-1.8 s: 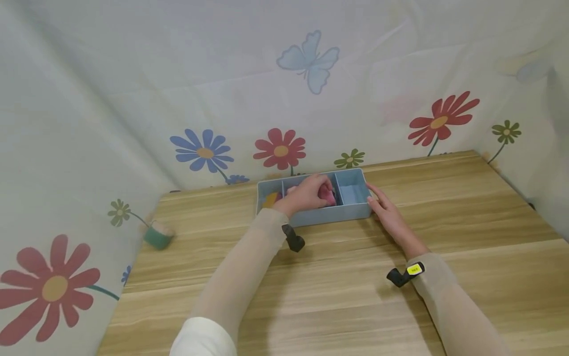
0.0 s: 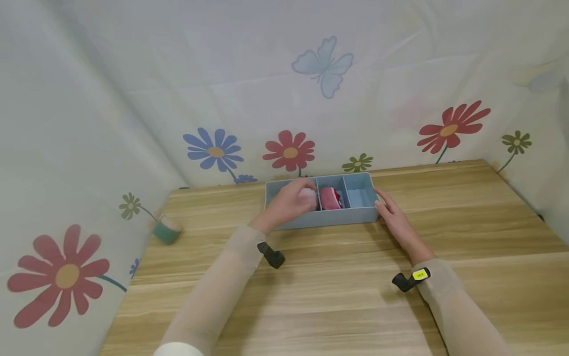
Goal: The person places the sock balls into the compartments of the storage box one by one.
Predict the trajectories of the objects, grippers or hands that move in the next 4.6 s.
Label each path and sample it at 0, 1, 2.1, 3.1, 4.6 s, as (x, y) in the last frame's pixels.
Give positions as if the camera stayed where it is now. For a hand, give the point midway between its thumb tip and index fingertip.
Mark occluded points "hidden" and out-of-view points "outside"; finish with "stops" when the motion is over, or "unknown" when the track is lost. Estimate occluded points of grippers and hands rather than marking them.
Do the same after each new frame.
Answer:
left hand: (309, 196) (281, 197) (251, 200) (217, 207) (167, 220)

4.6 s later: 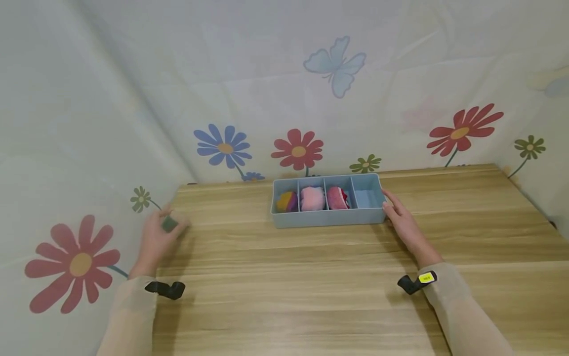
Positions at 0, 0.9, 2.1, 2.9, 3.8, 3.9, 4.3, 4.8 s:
green and beige sock ball: (173, 222) (175, 224) (180, 220) (187, 216) (207, 202) (212, 201) (221, 195) (233, 190)
left hand: (176, 215) (179, 222) (184, 219) (190, 215) (209, 201) (214, 200) (222, 196) (233, 191)

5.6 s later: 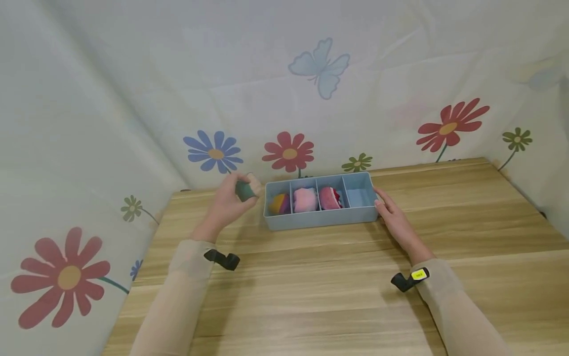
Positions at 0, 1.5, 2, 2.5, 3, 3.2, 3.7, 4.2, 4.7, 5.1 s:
green and beige sock ball: (248, 188) (289, 182) (302, 184) (319, 181) (333, 181) (340, 182) (354, 185) (361, 188) (364, 191) (363, 196)
left hand: (247, 190) (288, 185) (300, 186) (316, 185) (330, 184) (336, 184) (350, 187) (358, 190) stops

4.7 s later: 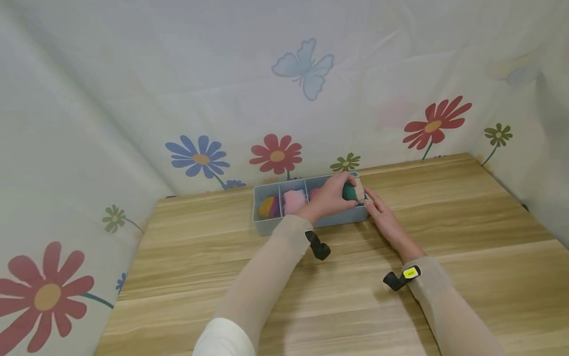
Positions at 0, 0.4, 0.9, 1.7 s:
left hand: (349, 193) (348, 195) (342, 198) (308, 201)

